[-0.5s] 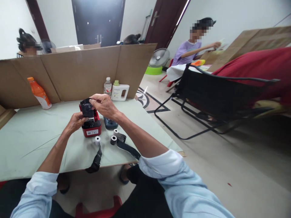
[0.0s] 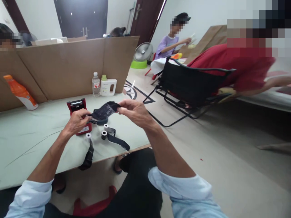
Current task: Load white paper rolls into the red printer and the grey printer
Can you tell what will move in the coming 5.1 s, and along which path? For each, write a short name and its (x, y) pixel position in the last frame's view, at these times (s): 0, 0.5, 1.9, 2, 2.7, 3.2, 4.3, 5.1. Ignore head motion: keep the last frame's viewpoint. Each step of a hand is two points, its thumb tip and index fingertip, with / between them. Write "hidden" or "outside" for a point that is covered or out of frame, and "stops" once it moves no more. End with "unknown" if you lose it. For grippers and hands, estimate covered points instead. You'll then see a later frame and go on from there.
paper roll with dark tail: (92, 116) (120, 126) (109, 128) (106, 131) (103, 134) (103, 135) hidden hidden
paper roll with dark tail: (88, 137) hidden hidden hidden (88, 136) (88, 139) (87, 143) (86, 148)
paper roll with short dark tail: (106, 127) hidden (105, 129) (102, 131) (98, 133) (98, 133) hidden hidden
left hand: (91, 117)/(93, 117) (118, 124)/(119, 126) (100, 133)/(108, 128) (97, 135)/(105, 131) (87, 139)/(92, 132) (84, 141)/(90, 137) (84, 148)/(89, 142) (85, 154)/(90, 138)
right hand: (115, 109)/(116, 110) (137, 130)/(139, 133) (111, 131)/(110, 131) (108, 135)/(107, 134) (105, 138)/(104, 134) (102, 134)/(101, 129) (90, 139)/(88, 140) (88, 149)/(89, 151)

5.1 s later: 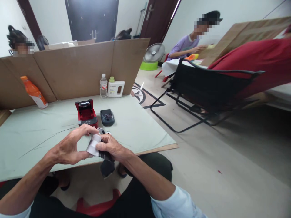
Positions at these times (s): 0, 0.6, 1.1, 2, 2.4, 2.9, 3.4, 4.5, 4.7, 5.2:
red printer with black lid: (86, 114) (86, 114) (86, 114) (86, 114) (86, 114) (86, 114) (86, 114) (88, 120) stops
paper roll with dark tail: (94, 145) (93, 147) (93, 151) (88, 128) (86, 115) (88, 115) (87, 118) hidden hidden hidden
left hand: (92, 151)/(98, 136) (90, 154)/(103, 139) (93, 158)/(102, 141) (83, 132)/(88, 127) (80, 116)/(85, 114) (82, 116)/(87, 114) (75, 111)/(76, 104) (83, 129)/(82, 119) stops
right hand: (95, 146)/(96, 149) (94, 147)/(95, 151) (94, 150)/(94, 153) (88, 131)/(87, 133) (89, 130)/(90, 121) (90, 129)/(88, 126) (89, 131)/(86, 128) (97, 124)/(95, 118) (96, 128)/(93, 116) (95, 128)/(92, 118)

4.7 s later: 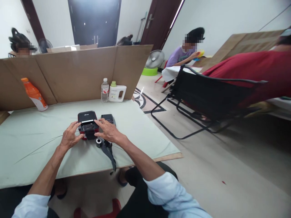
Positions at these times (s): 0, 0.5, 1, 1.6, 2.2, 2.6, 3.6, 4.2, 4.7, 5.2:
red printer with black lid: (88, 125) (88, 124) (88, 125) (55, 129) (52, 135) stops
small grey printer: (108, 119) (108, 119) (108, 119) (108, 119) (108, 119) (108, 119) (96, 121) (88, 126) stops
left hand: (83, 134)/(82, 123) (82, 134)/(82, 125) (85, 135)/(81, 120) (52, 142)/(46, 125) (46, 145)/(40, 130) (75, 135)/(82, 125) (93, 129)/(94, 123) (86, 134)/(83, 126) (86, 134)/(82, 125) (96, 146)/(99, 142)
right hand: (96, 133)/(94, 120) (95, 133)/(93, 123) (96, 135)/(93, 125) (62, 141)/(61, 131) (69, 129)/(66, 121) (116, 114)/(115, 112) (102, 123)/(101, 127) (95, 127)/(92, 127) (97, 128)/(95, 130) (99, 133)/(99, 137)

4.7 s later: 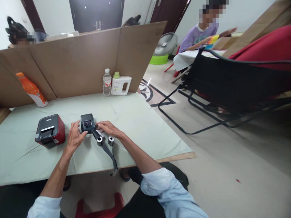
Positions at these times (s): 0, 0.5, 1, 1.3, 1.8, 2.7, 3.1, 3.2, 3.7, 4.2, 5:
paper roll with short dark tail: (98, 134) (101, 136) stops
left hand: (85, 132)/(81, 122) (96, 145)/(98, 140) (98, 148)/(101, 146) (86, 137)/(88, 131) (85, 133)/(82, 123) (82, 121)/(81, 122) (81, 122)/(81, 121) (82, 122)/(81, 120) (82, 124)/(82, 122) (82, 122)/(83, 118) (83, 122)/(84, 114)
right hand: (97, 125)/(95, 127) (99, 130)/(99, 134) (102, 133)/(103, 136) (101, 129)/(100, 133) (98, 130)/(95, 125) (95, 131)/(92, 125) (95, 130)/(93, 126) (95, 130)/(93, 126) (95, 131)/(93, 127) (95, 130)/(93, 126) (96, 130)/(95, 128)

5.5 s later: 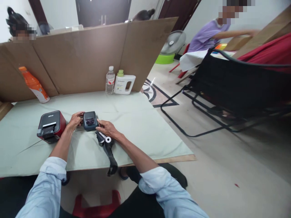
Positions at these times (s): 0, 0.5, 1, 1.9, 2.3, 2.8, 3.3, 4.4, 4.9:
small grey printer: (90, 121) (90, 122) (91, 121) (91, 120) (91, 120) (91, 118) (91, 118) (103, 115) (103, 115)
thin dark paper roll: hidden hidden hidden hidden hidden (89, 117) (88, 116) (97, 112) (106, 114)
left hand: (83, 120)/(85, 112) (83, 120)/(85, 112) (84, 121)/(84, 112) (86, 122)/(86, 113) (85, 112)/(85, 109) (85, 103)/(84, 109) (84, 118)/(85, 112) (93, 113)/(94, 112) (104, 119)/(103, 117)
right hand: (96, 128)/(97, 127) (96, 128)/(97, 128) (95, 128)/(97, 127) (96, 128)/(97, 127) (96, 128)/(96, 126) (95, 128)/(97, 127) (95, 128)/(95, 125) (99, 115)/(98, 112) (111, 107)/(109, 113)

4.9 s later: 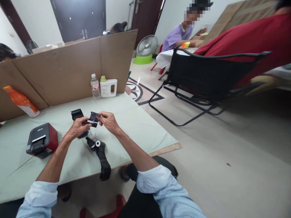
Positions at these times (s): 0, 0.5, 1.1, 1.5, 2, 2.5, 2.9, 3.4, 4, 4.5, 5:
paper roll with long dark tail: hidden hidden hidden hidden (88, 144) (88, 146) (88, 147) (77, 152) hidden hidden (79, 152)
paper roll with short dark tail: (91, 142) (91, 142) (91, 142) (91, 142) (91, 142) (91, 142) (91, 142) (91, 142) (92, 147) (92, 146) (90, 132)
thin dark paper roll: (92, 121) (95, 124) (107, 138) stops
left hand: (92, 126)/(92, 124) (91, 126)/(96, 125) (105, 139)/(110, 141) (87, 143)/(94, 135) (91, 151)/(93, 144) (88, 150)/(92, 143) (88, 152)/(90, 140) (76, 156)/(82, 145) (85, 150)/(93, 143) (90, 144)/(94, 142) (90, 133)/(88, 129)
right hand: (95, 114)/(96, 119) (102, 120)/(103, 123) (112, 134)/(114, 136) (107, 131)/(109, 134) (104, 133)/(105, 134) (104, 134)/(105, 135) (104, 135)/(103, 135) (104, 136)/(103, 136) (102, 136)/(102, 136) (100, 135)/(99, 135) (93, 135)/(95, 135)

